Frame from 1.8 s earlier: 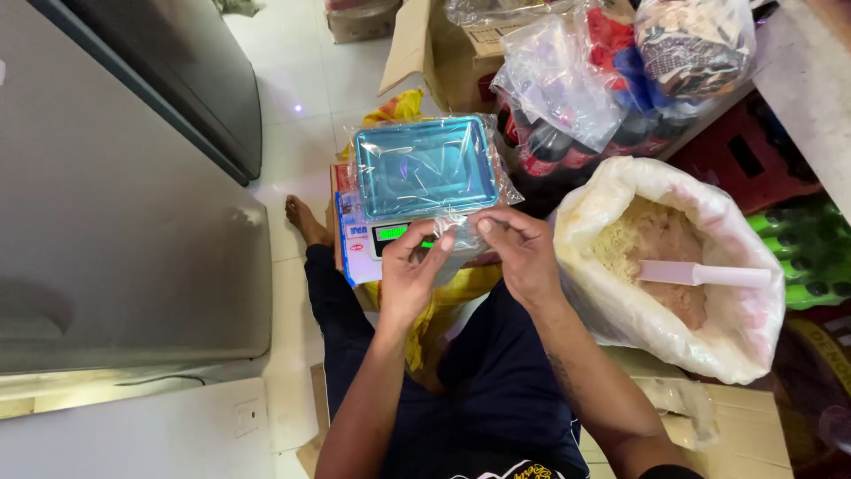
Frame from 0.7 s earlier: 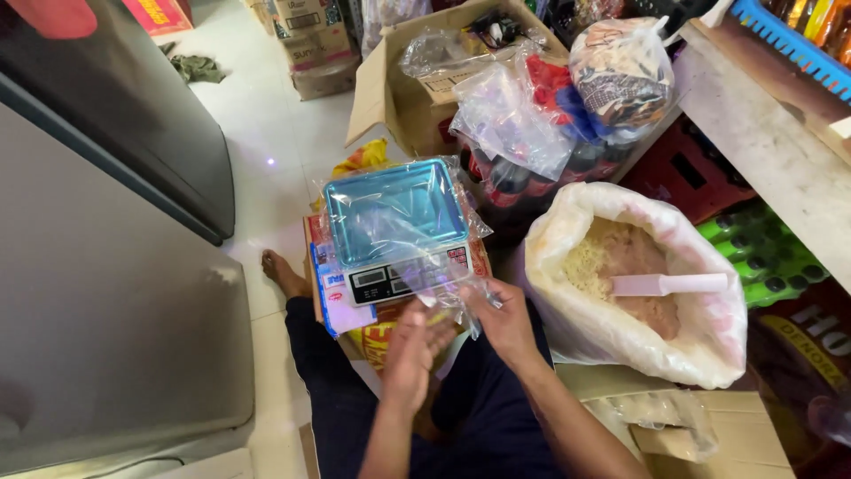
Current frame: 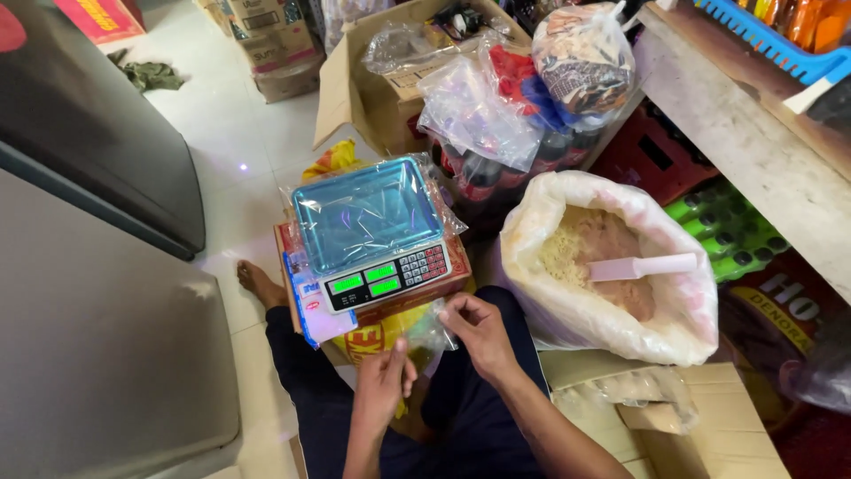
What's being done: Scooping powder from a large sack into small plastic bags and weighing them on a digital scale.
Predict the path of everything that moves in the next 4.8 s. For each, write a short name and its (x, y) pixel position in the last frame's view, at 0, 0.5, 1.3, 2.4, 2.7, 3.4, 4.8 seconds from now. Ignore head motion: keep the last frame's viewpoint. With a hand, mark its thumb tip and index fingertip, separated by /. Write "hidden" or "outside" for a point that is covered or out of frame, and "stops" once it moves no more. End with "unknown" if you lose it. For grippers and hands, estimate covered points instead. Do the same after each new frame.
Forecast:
small clear plastic bag: (429, 331) (428, 351) (434, 316) (411, 318) (410, 309) (427, 308) (414, 307)
left hand: (401, 340)/(412, 382) (412, 356)/(411, 347) (412, 332)/(401, 311) (417, 354)/(401, 306) (409, 330)/(386, 295) (426, 340)/(408, 298) (400, 322)/(381, 303)
right hand: (443, 316)/(445, 320) (434, 339)/(442, 340) (458, 337)/(457, 329) (452, 329)/(451, 305) (441, 333)/(431, 322) (450, 304)/(444, 295) (423, 316)/(421, 307)

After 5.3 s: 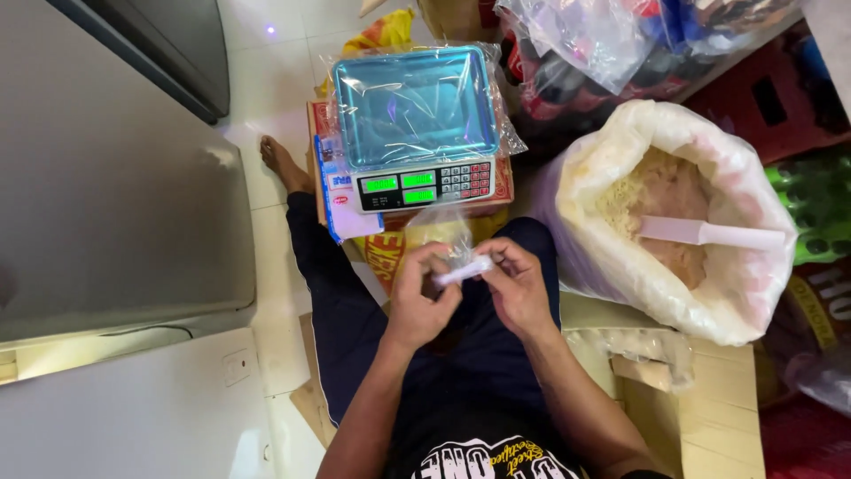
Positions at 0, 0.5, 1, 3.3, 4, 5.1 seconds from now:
small clear plastic bag: (455, 250) (468, 245) (487, 260) (451, 130) (449, 128) (461, 123)
left hand: (456, 282)/(445, 246) (459, 260)/(436, 218) (478, 250)/(473, 213) (443, 106)/(430, 115) (442, 113)/(435, 108) (450, 119)/(444, 108)
right hand: (474, 266)/(476, 253) (467, 262)/(482, 238) (496, 261)/(508, 238) (576, 339)/(561, 286) (540, 300)/(531, 265) (470, 144)/(479, 128)

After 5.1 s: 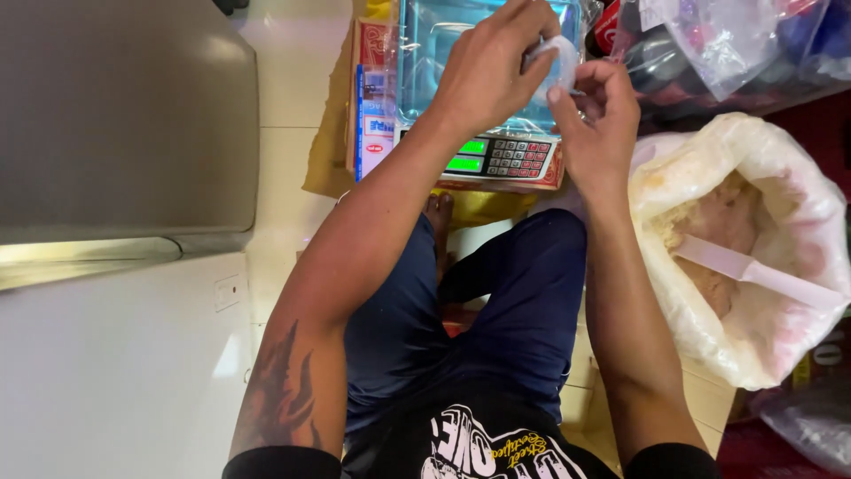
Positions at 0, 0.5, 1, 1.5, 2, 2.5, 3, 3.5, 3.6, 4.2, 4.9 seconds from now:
small clear plastic bag: (555, 67) (545, 52) (553, 60) (557, 62) (560, 57) (570, 49) (573, 58) (576, 66) (596, 67) (581, 71) (569, 66)
white plastic scoop: (750, 270) (750, 270) (750, 270) (750, 270) (750, 270) (750, 270) (750, 270) (771, 283) (764, 285) (743, 288) (704, 260)
left hand: (544, 58)/(544, 41) (527, 59)/(530, 18) (533, 55)/(540, 30) (539, 70)/(549, 13) (527, 84)/(548, 16) (547, 56)/(568, 15) (537, 68)/(572, 20) (565, 47)/(567, 31) (583, 48)/(587, 27) (568, 53)/(574, 17) (572, 28)/(561, 12)
right hand: (554, 96)/(572, 77) (565, 67)/(580, 55) (549, 73)/(581, 52) (567, 70)/(578, 62) (571, 54)/(586, 43) (576, 74)/(603, 31) (585, 78)/(606, 43) (802, 293)/(815, 287) (791, 302)/(801, 302) (765, 306)/(774, 301) (727, 279)/(729, 274)

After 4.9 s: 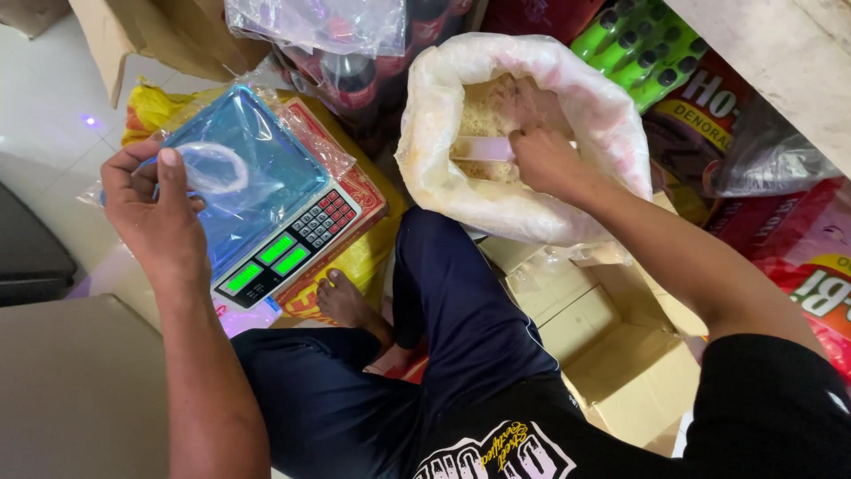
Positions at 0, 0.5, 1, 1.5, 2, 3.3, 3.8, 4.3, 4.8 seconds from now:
small clear plastic bag: (210, 170) (200, 161) (192, 175) (198, 179) (201, 171) (209, 169) (224, 168) stops
white plastic scoop: (509, 149) (508, 140) (492, 135) (492, 131) (518, 136) (524, 143) (523, 128) (334, 163) (319, 164)
left hand: (172, 154)/(156, 151) (183, 173)/(157, 153) (170, 168)/(162, 159) (171, 172)/(165, 163) (175, 176)/(162, 170) (179, 164)/(172, 162) (201, 165)/(191, 158) (215, 161)/(205, 153) (226, 154)/(231, 154)
right hand: (525, 154)/(525, 148) (513, 149)/(516, 144) (489, 149)/(491, 135) (484, 149)/(481, 127) (541, 159)/(543, 137) (546, 169)/(549, 142) (555, 164)/(559, 130) (373, 188)/(363, 153) (344, 188)/(338, 153)

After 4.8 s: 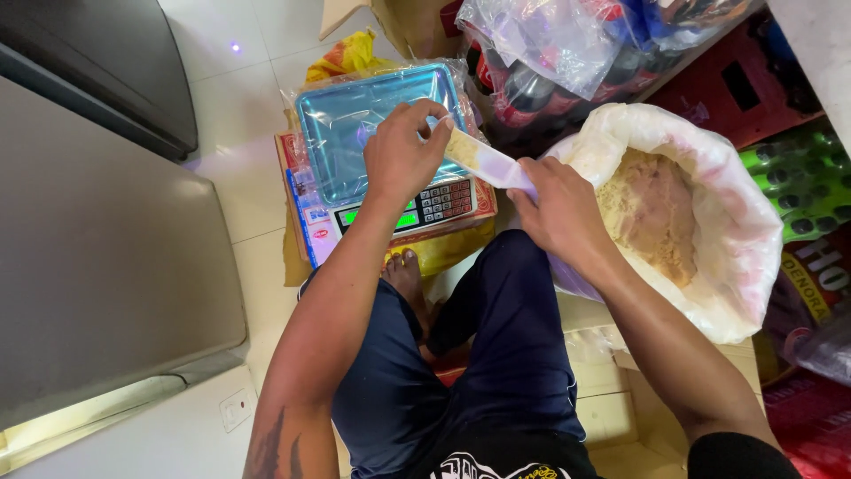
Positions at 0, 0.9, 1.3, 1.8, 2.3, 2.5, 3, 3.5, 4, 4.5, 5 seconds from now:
small clear plastic bag: (436, 129) (417, 124) (410, 126) (404, 122) (401, 122) (402, 123) (395, 126) (392, 124) (397, 127) (410, 127) (410, 127)
white plastic scoop: (492, 165) (441, 125) (428, 125) (418, 118) (410, 111) (410, 111) (411, 112) (421, 110) (608, 154) (665, 242) (644, 214)
left hand: (444, 121)/(444, 123) (406, 106)/(412, 105) (401, 108)/(406, 104) (393, 127)/(383, 103) (387, 111)/(385, 101) (384, 112)/(382, 102) (382, 109)/(373, 97) (384, 113)/(370, 97) (387, 115)/(373, 102) (380, 101)/(372, 96) (357, 99)/(358, 82)
right hand: (512, 195)/(520, 164) (470, 122)/(464, 107) (458, 119)/(452, 103) (453, 111)/(461, 114) (445, 100)/(453, 109) (444, 93)/(453, 100) (454, 97)/(459, 96) (463, 103)/(469, 94) (647, 199)/(658, 148) (687, 271)/(691, 265) (661, 231)/(664, 214)

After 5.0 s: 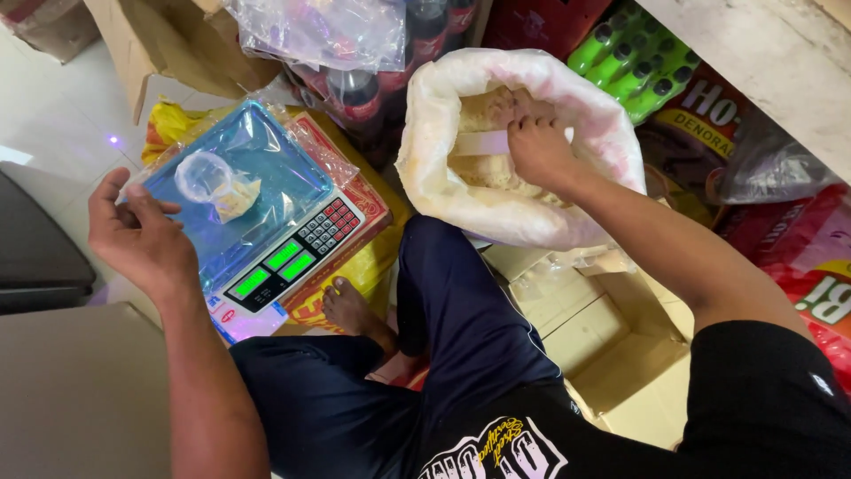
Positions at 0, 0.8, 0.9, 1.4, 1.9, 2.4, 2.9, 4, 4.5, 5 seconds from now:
small clear plastic bag: (218, 185) (218, 185) (218, 185) (218, 185) (218, 185) (218, 185) (218, 185) (191, 186) stops
white plastic scoop: (505, 141) (478, 140) (480, 139) (490, 139) (523, 152) (528, 153) (536, 156) (257, 160) (207, 171) (162, 177)
left hand: (135, 188)/(126, 171) (155, 181)/(125, 162) (154, 175)/(130, 161) (156, 175)/(143, 164) (153, 181)/(138, 172) (162, 184)/(148, 174) (165, 175)/(156, 170) (172, 181)/(176, 176) (169, 179)/(172, 176) (164, 179)/(162, 174)
right hand: (526, 149)/(522, 133) (484, 150)/(481, 132) (478, 151)/(480, 134) (500, 156)/(500, 133) (554, 179)/(556, 159) (557, 183)/(560, 162) (560, 188)/(566, 161) (303, 166)/(285, 139) (232, 156)/(220, 138) (176, 150)/(161, 130)

